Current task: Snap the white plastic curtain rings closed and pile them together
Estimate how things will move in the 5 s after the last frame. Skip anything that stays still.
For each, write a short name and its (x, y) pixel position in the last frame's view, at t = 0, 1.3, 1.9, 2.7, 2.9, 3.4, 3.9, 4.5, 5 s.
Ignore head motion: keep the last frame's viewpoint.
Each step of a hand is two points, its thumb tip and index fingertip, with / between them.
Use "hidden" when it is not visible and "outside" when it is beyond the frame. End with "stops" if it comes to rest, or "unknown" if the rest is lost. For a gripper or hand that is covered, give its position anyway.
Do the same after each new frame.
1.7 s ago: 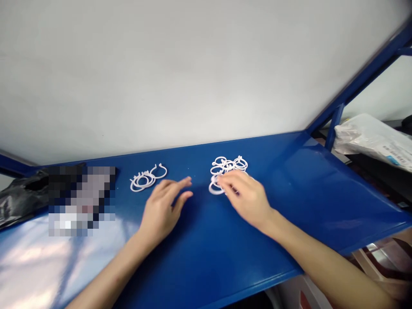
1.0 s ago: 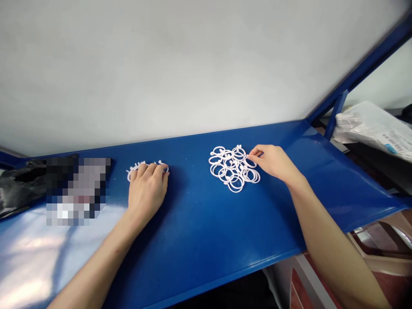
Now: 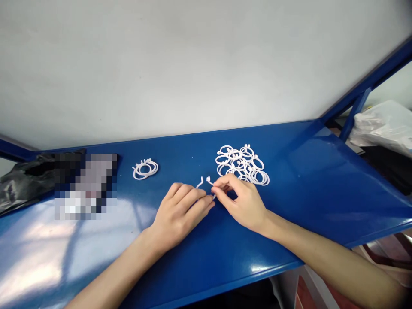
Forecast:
white plastic curtain ring: (205, 187) (260, 158) hidden hidden hidden hidden hidden hidden hidden
white plastic curtain ring: (149, 168) (152, 166) (165, 165) (210, 189) (209, 187) (207, 188) (206, 199) (206, 200) (259, 154)
white plastic curtain ring: (145, 170) (148, 167) (160, 167) (202, 189) (199, 189) (193, 190) stops
left hand: (209, 202)/(212, 201) (157, 170)/(153, 169) (170, 172)/(165, 173) (204, 201)/(208, 200) (202, 200)/(210, 197) (198, 191)/(196, 184) (201, 195)/(204, 199) (202, 196)/(209, 194) (186, 180)/(185, 170)
right hand: (215, 189)/(213, 188) (259, 153)/(256, 154) (251, 149)/(249, 149) (215, 192)/(218, 195) (216, 189)/(218, 192) (214, 190)/(209, 186) (214, 204)/(205, 206) (213, 204)/(203, 205) (259, 148)/(257, 147)

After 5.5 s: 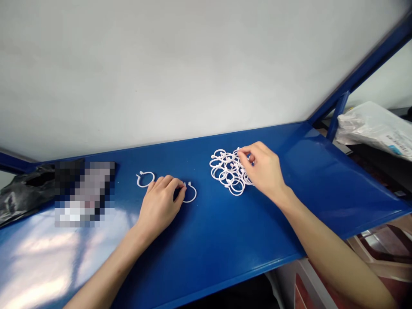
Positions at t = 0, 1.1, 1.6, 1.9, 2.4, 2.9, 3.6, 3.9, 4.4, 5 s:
white plastic curtain ring: (188, 193) (200, 202) (248, 157) (251, 153) (243, 153) hidden hidden hidden hidden hidden
white plastic curtain ring: (145, 179) (145, 179) (149, 177) (170, 174) (183, 178) (183, 178) (199, 196) (204, 202) (205, 207) (236, 156)
left hand: (184, 187)/(182, 188) (197, 202)/(201, 205) (156, 181)/(153, 182) (172, 181)/(171, 185) (184, 185)/(184, 190) (184, 186)/(185, 188) (189, 191)/(194, 186) (195, 196)/(199, 192) (198, 200)/(202, 207) (188, 185)/(185, 172)
right hand: (241, 153)/(239, 154) (207, 206)/(199, 209) (247, 153)/(246, 155) (250, 149)/(250, 152) (244, 146)/(245, 150) (250, 143)/(248, 147) (204, 195)/(202, 187) (204, 195)/(204, 196) (206, 204)/(203, 203) (235, 151)/(231, 149)

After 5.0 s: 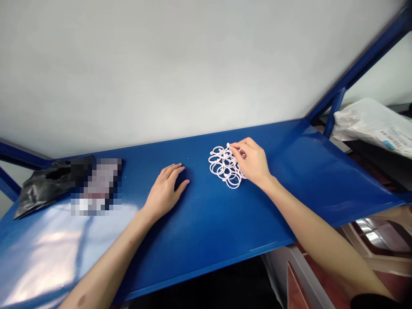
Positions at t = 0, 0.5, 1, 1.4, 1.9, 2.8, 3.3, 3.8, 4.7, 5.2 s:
pile of white curtain rings: (229, 166) (229, 166) (229, 166) (229, 166) (227, 166) (226, 168) (228, 167) (231, 163) (228, 162) (222, 162)
left hand: (188, 180)/(186, 168) (186, 179)/(185, 169) (187, 180)/(187, 170) (187, 181)/(187, 171) (187, 180)/(187, 171) (187, 181)/(186, 170) (225, 203)/(215, 170) (232, 180)/(227, 152) (230, 172)/(222, 150) (187, 174)/(185, 165)
right hand: (232, 147)/(229, 146) (236, 146)/(235, 149) (234, 148)/(234, 149) (230, 150)/(231, 144) (216, 170)/(217, 146) (211, 175)/(213, 149) (215, 164)/(224, 144) (224, 154)/(229, 142) (224, 155)/(227, 143) (223, 155)/(223, 147)

